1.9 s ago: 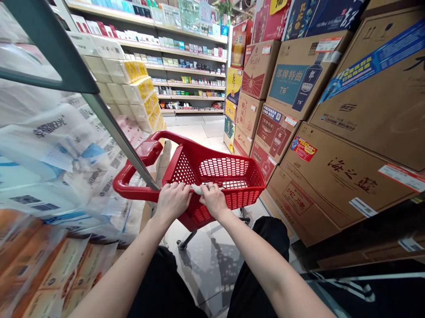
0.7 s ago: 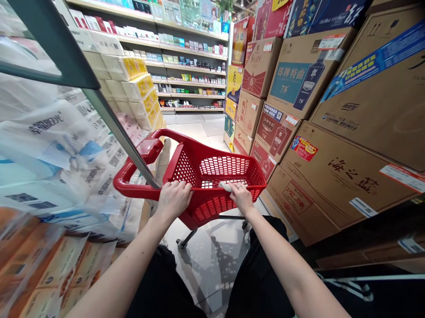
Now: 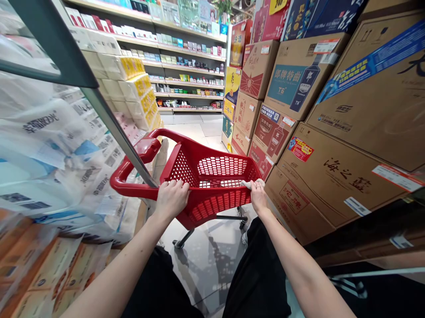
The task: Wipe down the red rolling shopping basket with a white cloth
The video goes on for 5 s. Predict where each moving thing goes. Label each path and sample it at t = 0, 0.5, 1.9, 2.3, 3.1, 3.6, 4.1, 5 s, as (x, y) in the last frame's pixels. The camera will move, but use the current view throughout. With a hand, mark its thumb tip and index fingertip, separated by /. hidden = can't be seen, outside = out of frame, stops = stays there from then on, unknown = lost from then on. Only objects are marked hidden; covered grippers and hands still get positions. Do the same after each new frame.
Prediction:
white cloth: (248, 185) (205, 188) (205, 188) (206, 189) (208, 190) (222, 189) (204, 189) (221, 188)
right hand: (254, 190)/(251, 181) (214, 195)/(210, 184) (209, 194)/(210, 188) (209, 192)/(208, 188) (212, 194)/(211, 187) (225, 192)/(224, 186) (210, 195)/(210, 187) (228, 194)/(225, 185)

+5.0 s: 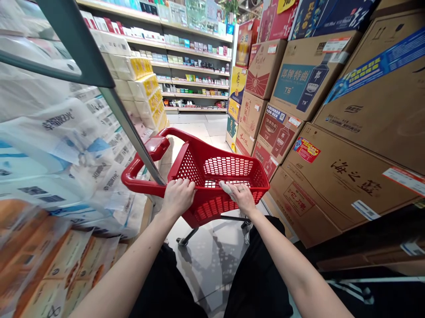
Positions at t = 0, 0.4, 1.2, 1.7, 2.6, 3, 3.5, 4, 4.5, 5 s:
red shopping cart: (206, 178) (206, 178) (206, 179) (203, 178) (196, 171) (195, 173) (199, 172) (198, 171) (198, 173) (195, 175)
white cloth: (226, 187) (254, 187) (210, 189) (209, 187) (199, 180) (227, 177) (207, 187) (225, 181) (219, 180) (204, 181)
left hand: (195, 189)/(191, 192) (197, 189)/(193, 191) (196, 190)/(192, 191) (189, 189)/(186, 188) (191, 188)/(193, 187) (188, 190)/(190, 192) (194, 189)/(195, 189) (194, 188)/(195, 189) (192, 189)/(193, 189) (177, 196)/(186, 188)
right hand: (233, 193)/(230, 184) (259, 190)/(256, 183) (216, 193)/(214, 186) (214, 190)/(212, 184) (204, 186)/(201, 177) (234, 181)/(231, 174) (206, 196)/(205, 188) (224, 188)/(222, 185) (218, 186)/(216, 181) (210, 181)/(206, 178)

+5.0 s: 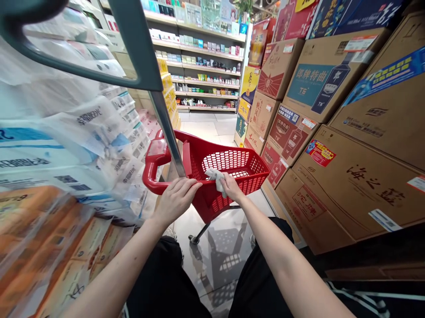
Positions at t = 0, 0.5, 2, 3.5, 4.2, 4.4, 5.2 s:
red shopping cart: (210, 172) (210, 173) (220, 169) (217, 166) (219, 166) stops
white cloth: (216, 178) (221, 183) (225, 191) (209, 182) (209, 182) (206, 174) (207, 175)
left hand: (192, 191)/(202, 184) (189, 182)/(184, 180) (210, 178)/(204, 177) (190, 177)/(192, 177) (198, 178)/(196, 179) (199, 181)/(198, 179) (196, 171)/(193, 159)
right hand: (222, 179)/(218, 176) (221, 191)/(219, 188) (224, 193)/(224, 189) (213, 176)/(209, 175) (207, 182)/(211, 172) (210, 173)/(210, 166) (209, 171)/(212, 165)

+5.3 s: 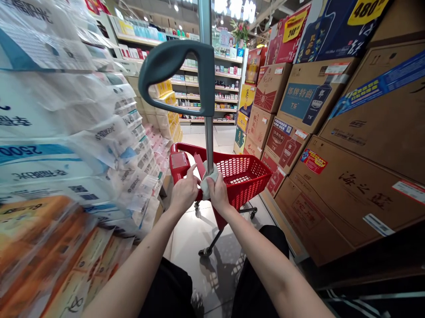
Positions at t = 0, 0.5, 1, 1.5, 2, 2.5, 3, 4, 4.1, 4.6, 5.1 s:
white cloth: (208, 182) (206, 182) (213, 184) (215, 188) (221, 189) (221, 191) (215, 191) (218, 190) (215, 191) (215, 193) (219, 189)
left hand: (196, 178)/(194, 167) (192, 180)/(199, 180) (194, 180)/(201, 179) (194, 180)/(202, 177) (197, 181)/(204, 178) (195, 181)/(202, 180) (195, 181)/(202, 179) (200, 182)/(206, 182) (197, 183)/(204, 183) stops
right hand: (210, 180)/(212, 174) (205, 179)/(208, 177) (210, 183)/(214, 181) (212, 192)/(215, 183) (219, 179)/(217, 181) (216, 179)/(216, 183) (213, 194)/(220, 184) (218, 188)/(219, 183) (215, 187)/(217, 186) (216, 187)/(216, 185) (220, 177)/(216, 183)

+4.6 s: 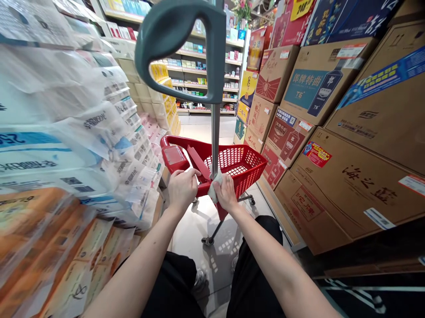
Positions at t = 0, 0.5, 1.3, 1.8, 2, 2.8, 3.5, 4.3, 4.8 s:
red shopping cart: (215, 168) (214, 167) (214, 166) (215, 165) (215, 165) (215, 165) (215, 166) (208, 166) (199, 166)
white cloth: (215, 185) (219, 182) (223, 185) (225, 186) (224, 185) (217, 179) (220, 180) (227, 179) (228, 175)
left hand: (194, 175)/(201, 175) (194, 175)/(200, 174) (195, 175)/(201, 175) (197, 174)/(204, 174) (197, 175)/(203, 175) (199, 175)/(205, 176) (205, 177)/(210, 178) (197, 168)/(200, 168) (197, 169)/(195, 172)
right hand: (216, 180)/(216, 177) (220, 169)/(216, 175) (221, 190)/(224, 183) (224, 186)/(226, 185) (227, 184)/(226, 182) (213, 176)/(218, 174) (216, 171)/(219, 172) (221, 174)/(224, 174) unknown

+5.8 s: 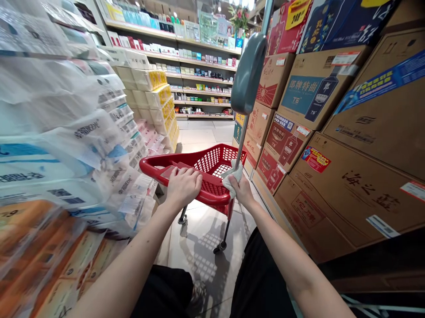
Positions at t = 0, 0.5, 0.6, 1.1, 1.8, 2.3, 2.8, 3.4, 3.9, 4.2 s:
white cloth: (232, 178) (235, 181) (236, 182) (237, 183) (235, 169) (236, 175) (239, 158) (243, 137) (238, 144) (236, 150)
left hand: (202, 177)/(199, 179) (203, 175)/(201, 178) (203, 175)/(201, 178) (203, 175)/(202, 178) (205, 174)/(203, 177) (203, 174)/(203, 176) (207, 173)/(207, 175) (208, 172)/(208, 174) (203, 172)/(203, 175) (204, 172)/(204, 175)
right hand: (232, 177)/(232, 170) (242, 174)/(231, 178) unknown

